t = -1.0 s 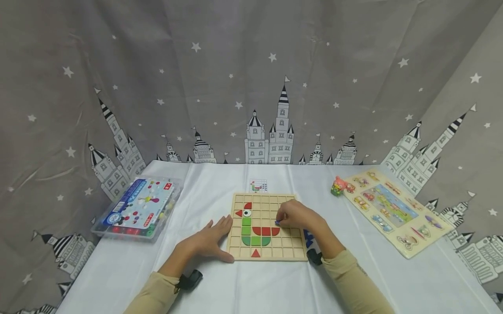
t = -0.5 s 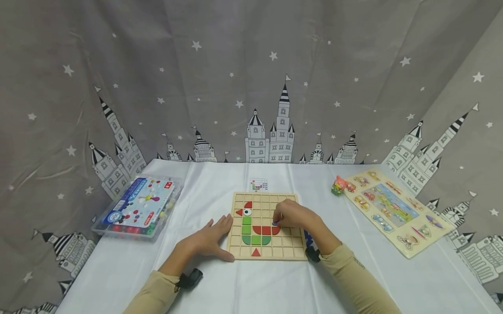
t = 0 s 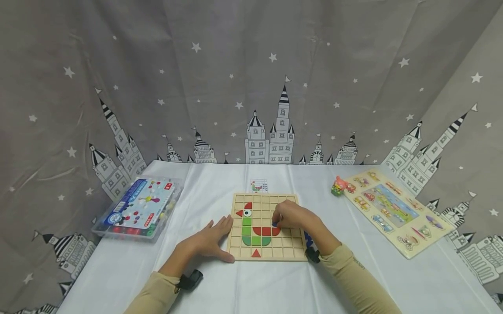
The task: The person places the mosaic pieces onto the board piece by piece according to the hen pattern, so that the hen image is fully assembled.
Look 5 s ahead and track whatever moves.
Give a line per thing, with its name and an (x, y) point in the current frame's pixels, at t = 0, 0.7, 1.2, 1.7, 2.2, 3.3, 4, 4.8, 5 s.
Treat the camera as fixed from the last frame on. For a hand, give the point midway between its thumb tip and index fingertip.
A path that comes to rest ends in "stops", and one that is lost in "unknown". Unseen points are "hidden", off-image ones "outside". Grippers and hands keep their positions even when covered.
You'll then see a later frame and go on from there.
right hand: (265, 225) (266, 224) (278, 217) (296, 216) stops

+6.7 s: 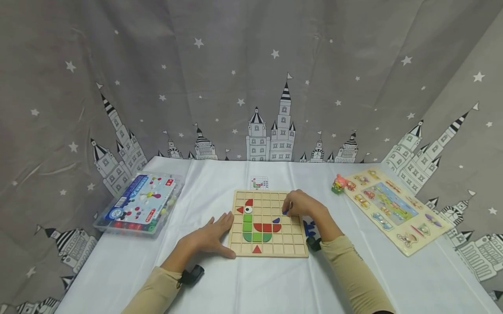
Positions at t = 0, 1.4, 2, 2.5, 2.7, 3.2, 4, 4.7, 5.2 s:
blue semicircle mosaic piece: hidden (313, 223) (315, 222) (314, 222) (314, 220) (315, 220) (290, 219) (286, 221) (286, 220)
right hand: (276, 214) (295, 217) (305, 223) (305, 223) (305, 222) (306, 221) (282, 220) (276, 222) (277, 222)

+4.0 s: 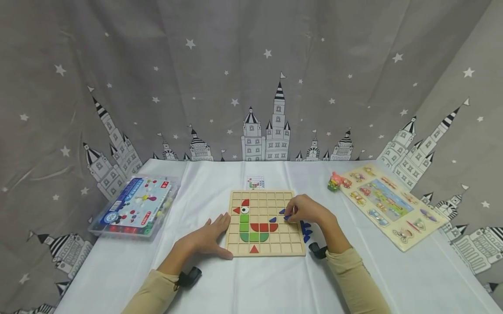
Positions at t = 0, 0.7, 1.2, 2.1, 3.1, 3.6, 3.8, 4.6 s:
right hand: (278, 219) (273, 221) (273, 222) (291, 221) (296, 221) (296, 216) stops

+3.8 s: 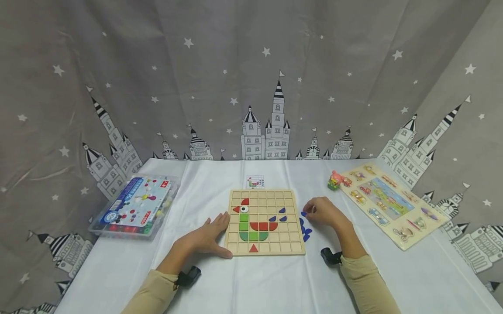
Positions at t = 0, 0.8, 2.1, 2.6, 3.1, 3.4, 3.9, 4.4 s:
blue semicircle mosaic piece: (303, 214) (304, 213) (284, 227) stops
right hand: (296, 214) (295, 214) (274, 228) (274, 229) (282, 221) (291, 216) (290, 221) (295, 219)

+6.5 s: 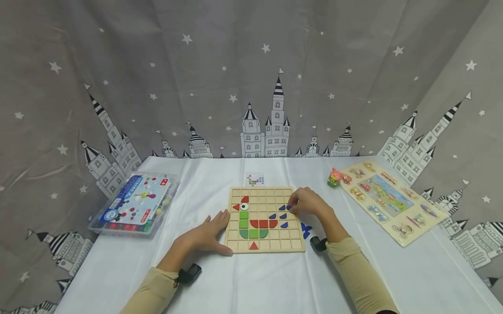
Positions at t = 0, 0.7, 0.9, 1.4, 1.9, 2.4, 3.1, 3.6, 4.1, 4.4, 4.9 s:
blue semicircle mosaic piece: (303, 227) (303, 227) (303, 227) (303, 227) (304, 225) (304, 223) (306, 217) (307, 217) (306, 213) (302, 214) (291, 215)
right hand: (281, 210) (280, 209) (284, 212) (295, 222) (295, 221) (293, 221) (296, 218) (299, 219) (296, 215) (293, 215) (283, 216)

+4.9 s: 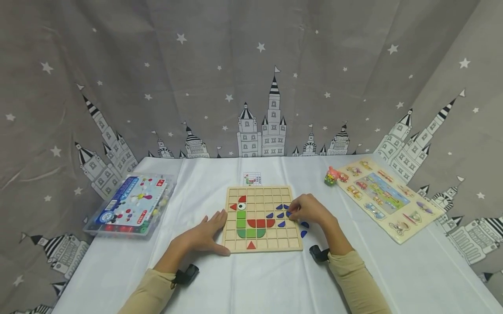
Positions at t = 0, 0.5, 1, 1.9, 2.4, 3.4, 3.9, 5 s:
right hand: (280, 215) (278, 216) (278, 217) (287, 216) (295, 222) (297, 223) (297, 224) (301, 224)

